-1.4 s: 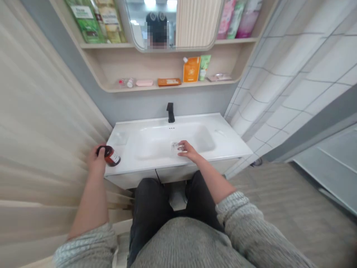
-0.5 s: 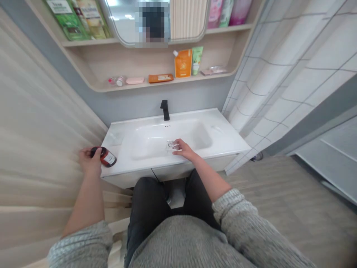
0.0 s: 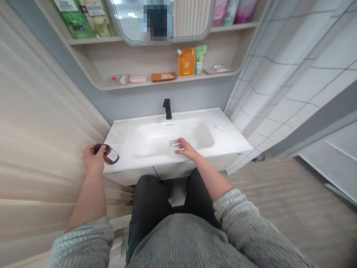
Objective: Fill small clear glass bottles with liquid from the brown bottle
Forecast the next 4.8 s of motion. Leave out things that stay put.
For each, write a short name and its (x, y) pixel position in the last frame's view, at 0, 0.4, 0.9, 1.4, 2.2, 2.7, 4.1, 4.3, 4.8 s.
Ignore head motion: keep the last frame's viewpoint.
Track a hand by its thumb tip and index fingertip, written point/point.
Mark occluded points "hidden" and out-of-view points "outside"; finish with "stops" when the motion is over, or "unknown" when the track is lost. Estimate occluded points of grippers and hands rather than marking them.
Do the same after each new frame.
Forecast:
brown bottle with white label: (110, 155) (109, 154) (110, 154) (109, 155) (109, 155) (107, 154) (157, 138) (159, 139) (160, 139)
black screw cap: (96, 149) (96, 149) (96, 149) (87, 163) (102, 165) stops
left hand: (105, 146)/(95, 146) (101, 146)/(100, 144) (102, 146)/(96, 145) (95, 161)/(91, 159) (100, 160)/(89, 155) (118, 154)/(103, 152) (162, 142)/(156, 135) (164, 144)/(158, 135) (162, 144)/(159, 134)
right hand: (174, 152)/(177, 142) (175, 152)/(177, 143) (175, 152)/(177, 143) (175, 151)/(178, 142) (175, 151)/(177, 142) (175, 151)/(177, 142) (174, 150)/(178, 140) (172, 143)/(176, 135) (171, 145)/(173, 137)

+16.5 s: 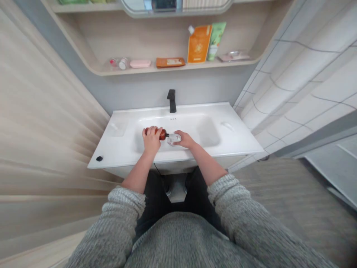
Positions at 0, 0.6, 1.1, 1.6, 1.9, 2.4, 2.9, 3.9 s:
brown bottle with white label: (158, 133) (158, 134) (160, 134) (138, 131) (113, 139) (110, 141) stops
small clear glass bottle: (174, 138) (174, 138) (174, 137) (175, 133) (177, 134) (178, 133) (190, 132) (202, 150)
left hand: (158, 137)/(163, 128) (158, 138)/(163, 128) (161, 137)/(159, 127) (145, 134)/(134, 129) (122, 140)/(107, 136) (118, 142)/(102, 138) unknown
right hand: (173, 145)/(173, 134) (173, 144)/(173, 134) (173, 143)/(173, 133) (175, 138)/(177, 130) (177, 138)/(179, 129) (178, 138)/(181, 129) (189, 137)/(195, 127) (205, 160)/(205, 144)

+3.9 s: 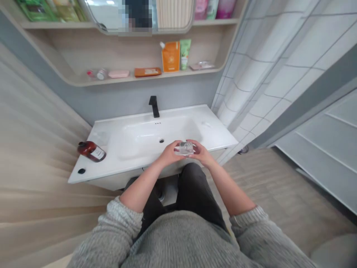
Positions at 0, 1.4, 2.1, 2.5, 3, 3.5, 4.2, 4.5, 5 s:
small clear glass bottle: (185, 149) (161, 145) (161, 148) stops
white spray pump cap: (208, 124) (179, 117) (158, 134) (159, 141) (161, 142) stops
left hand: (186, 158)/(184, 144) (164, 152)/(159, 141) stops
right hand: (188, 157)/(187, 143) (179, 118)/(179, 115) (157, 134)/(159, 130) (159, 142)/(161, 139) (158, 146)/(160, 140) (159, 150)/(163, 140) (158, 148)/(163, 139) (158, 149)/(162, 138) (160, 147)/(160, 142)

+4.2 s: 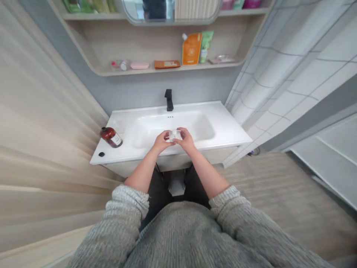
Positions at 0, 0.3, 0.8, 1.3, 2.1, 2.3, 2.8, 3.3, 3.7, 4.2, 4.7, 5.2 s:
small clear glass bottle: (175, 137) (175, 137) (175, 139) (175, 138) (209, 123) (226, 119) stops
white spray pump cap: (175, 132) (175, 132) (176, 134) (176, 133) (211, 118) (230, 114) stops
small clear glass bottle with white top: (119, 127) (119, 127) (119, 127) (119, 127) (119, 127) (119, 127) (119, 127) (119, 127) (136, 129) (158, 132) (180, 134) (176, 136)
left hand: (177, 143)/(173, 133) (177, 143)/(173, 133) (177, 145)/(173, 134) (177, 145)/(173, 134) (176, 143)/(177, 134) (175, 143)/(177, 135) (174, 141)/(176, 136) (172, 138)/(173, 134) (133, 114)/(133, 114) unknown
right hand: (172, 138)/(176, 131) (172, 139)/(176, 130) (174, 137)/(174, 133) (172, 136)/(172, 133) (204, 125)/(211, 118) (221, 120)/(230, 114) (220, 121)/(232, 116) (180, 140)/(178, 140) (178, 142)/(178, 141) (178, 140)/(177, 139) (175, 142)/(177, 127) (176, 139)/(176, 129)

